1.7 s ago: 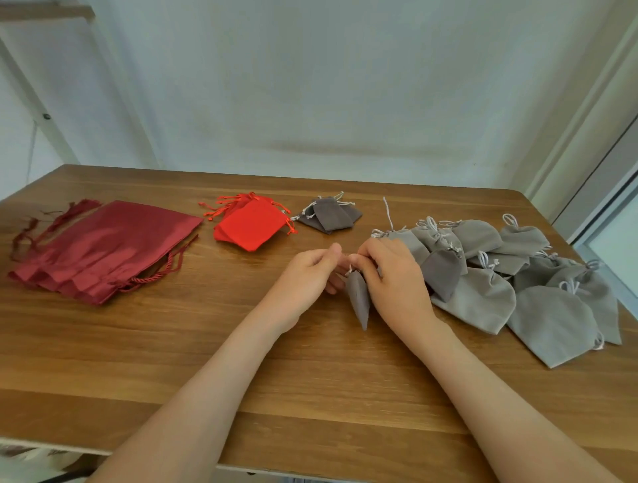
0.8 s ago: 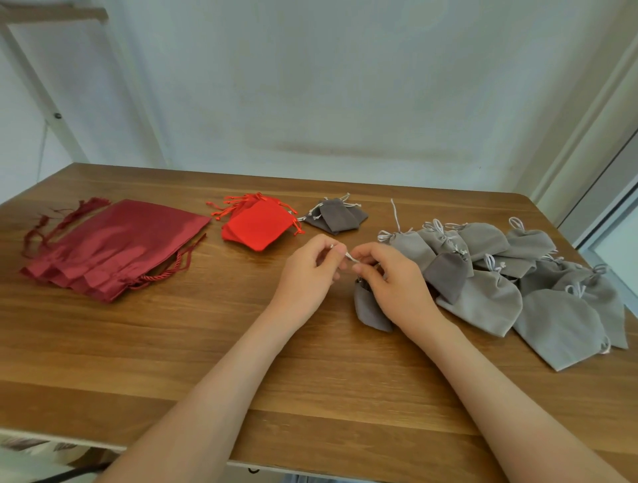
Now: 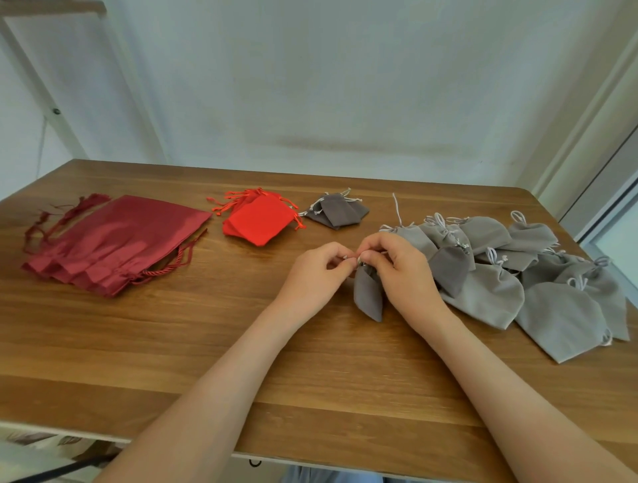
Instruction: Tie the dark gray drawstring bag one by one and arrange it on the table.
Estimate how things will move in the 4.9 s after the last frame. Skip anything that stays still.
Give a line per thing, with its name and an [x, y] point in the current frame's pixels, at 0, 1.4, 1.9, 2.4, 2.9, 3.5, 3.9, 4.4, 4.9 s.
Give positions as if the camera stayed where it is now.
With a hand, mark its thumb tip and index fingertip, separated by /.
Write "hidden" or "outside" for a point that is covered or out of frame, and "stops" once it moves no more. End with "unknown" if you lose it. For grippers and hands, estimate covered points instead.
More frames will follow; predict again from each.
small dark gray drawstring bag: [368, 293] [346, 283] [342, 289] [350, 296] [355, 292] [352, 293] [335, 260] [360, 279] [357, 277]
left hand: [355, 258]/[362, 261] [345, 245]/[346, 251] [345, 249]/[347, 250] [352, 254]/[356, 253] [353, 259]/[363, 263] [356, 253]/[366, 261] [332, 223]/[346, 225] [341, 246]/[349, 246] [346, 241]/[361, 243]
right hand: [364, 252]/[356, 254] [358, 251]/[351, 253] [355, 260]/[341, 246] [362, 256]/[353, 249] [366, 252]/[362, 249] [367, 244]/[365, 215] [361, 254]/[354, 262] [373, 235]/[364, 246] [362, 244]/[356, 244]

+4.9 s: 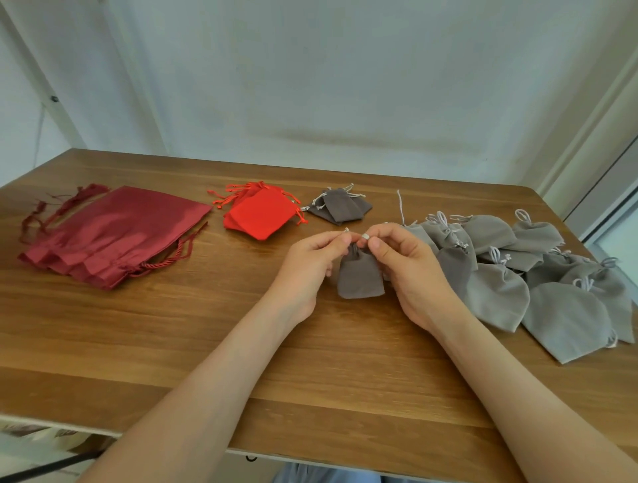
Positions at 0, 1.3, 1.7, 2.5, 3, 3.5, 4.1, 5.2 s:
small dark gray drawstring bag: [360, 274] [365, 284] [367, 285] [369, 291] [368, 291] [363, 294] [362, 287] [363, 280]
left hand: [349, 237]/[365, 239] [351, 239]/[363, 257] [356, 244]/[369, 244] [361, 253]/[370, 254] [358, 255]/[362, 248] [348, 257]/[345, 262] [343, 256]/[350, 256] [357, 241]/[353, 241]
right hand: [366, 240]/[359, 240] [365, 247]/[355, 242] [367, 248]/[364, 239] [377, 251]/[389, 233] [375, 250]/[382, 237] [364, 253]/[367, 241] [363, 248]/[357, 254] [368, 239]/[364, 248]

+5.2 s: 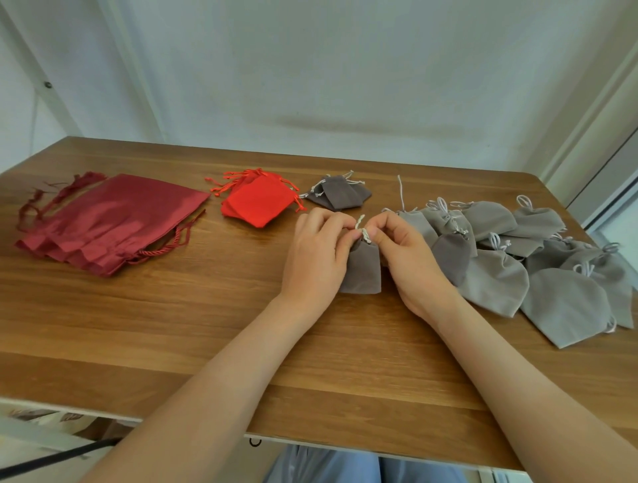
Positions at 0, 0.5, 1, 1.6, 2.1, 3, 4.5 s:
small dark gray drawstring bag: [362, 267] [377, 261] [382, 261] [420, 263] stops
small dark gray drawstring bag: [342, 192] [342, 192] [342, 192] [342, 192] [335, 188] [355, 248] [346, 293]
left hand: [356, 228]/[352, 227] [355, 231]/[353, 243] [359, 229]/[357, 240] [381, 205]/[386, 209] [307, 203]/[309, 198] [343, 229]/[346, 250] [345, 232]/[350, 224]
right hand: [367, 225]/[363, 235] [376, 230]/[378, 237] [389, 213]/[376, 219] [435, 198]/[409, 199] [337, 203]/[352, 175] [373, 224]/[366, 189] [344, 256]/[337, 254]

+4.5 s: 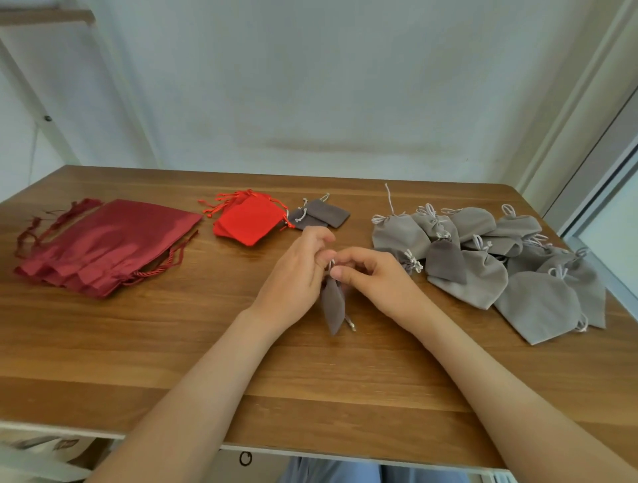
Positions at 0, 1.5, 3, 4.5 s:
small dark gray drawstring bag: [333, 305] [342, 286] [323, 275] [367, 279]
left hand: [329, 247]/[334, 239] [339, 232]/[354, 272] [327, 241]/[335, 238] [328, 238]/[326, 273]
right hand: [330, 270]/[323, 268] [341, 258]/[353, 264] [348, 262]/[333, 260] [365, 237]/[357, 241]

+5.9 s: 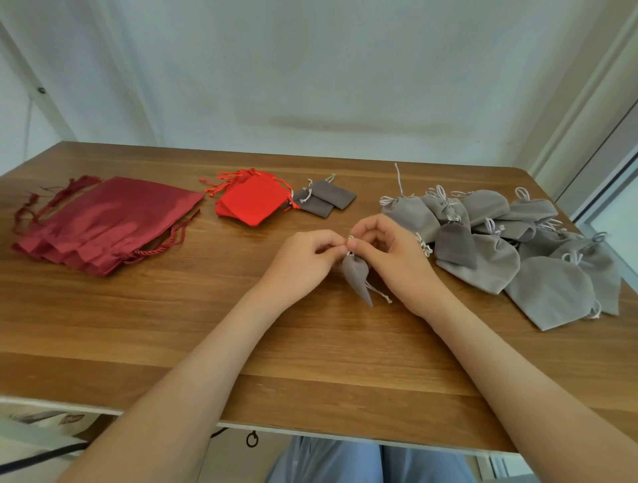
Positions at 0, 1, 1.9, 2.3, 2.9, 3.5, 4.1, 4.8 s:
small dark gray drawstring bag: [357, 277] [329, 262] [344, 263] [342, 275] [342, 261] [339, 270] [358, 277] [348, 280]
left hand: [345, 248]/[357, 255] [339, 222]/[347, 222] [328, 220]/[340, 217] [340, 230]/[348, 229] [334, 218]/[351, 222] [331, 230]/[337, 224] [341, 236]/[351, 231] [347, 235]/[349, 241]
right hand: [347, 240]/[348, 235] [352, 249]/[347, 256] [364, 224]/[353, 229] [355, 231]/[350, 235] [353, 239]/[351, 246] [352, 231]/[342, 231] [351, 238]/[340, 233] [351, 238]/[345, 238]

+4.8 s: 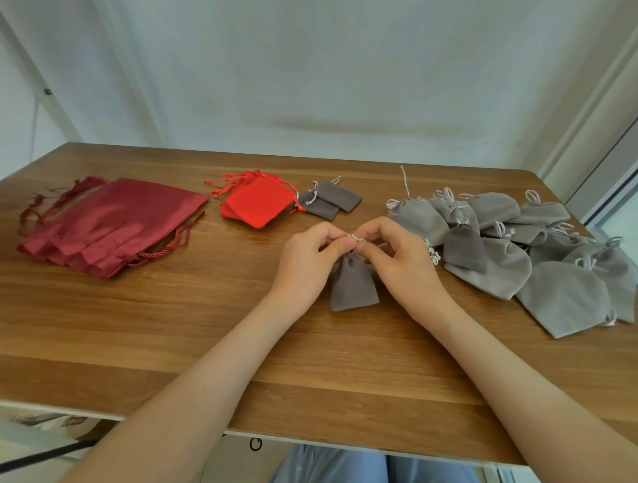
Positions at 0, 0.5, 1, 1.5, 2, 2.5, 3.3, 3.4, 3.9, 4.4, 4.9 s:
small dark gray drawstring bag: [354, 284] [357, 287] [361, 282] [341, 284] [342, 282] [362, 288] [358, 290] [357, 284] [353, 281] [351, 279] [361, 268]
left hand: [353, 238]/[356, 243] [357, 241]/[361, 247] [349, 237]/[359, 239] [351, 231]/[359, 235] [350, 230]/[358, 233] [356, 247]/[362, 248] [344, 254]/[348, 244] [342, 249]/[347, 237] [344, 238]/[351, 230] [349, 234]/[345, 236] [344, 232]/[340, 244]
right hand: [358, 241]/[351, 241] [353, 244]/[351, 235] [361, 239]/[358, 240] [352, 250]/[347, 238] [348, 248]/[347, 251] [356, 247]/[347, 251] [354, 248]/[352, 255] [359, 239]/[354, 251] [355, 241]/[352, 246] [358, 237]/[356, 246] [370, 232]/[370, 237]

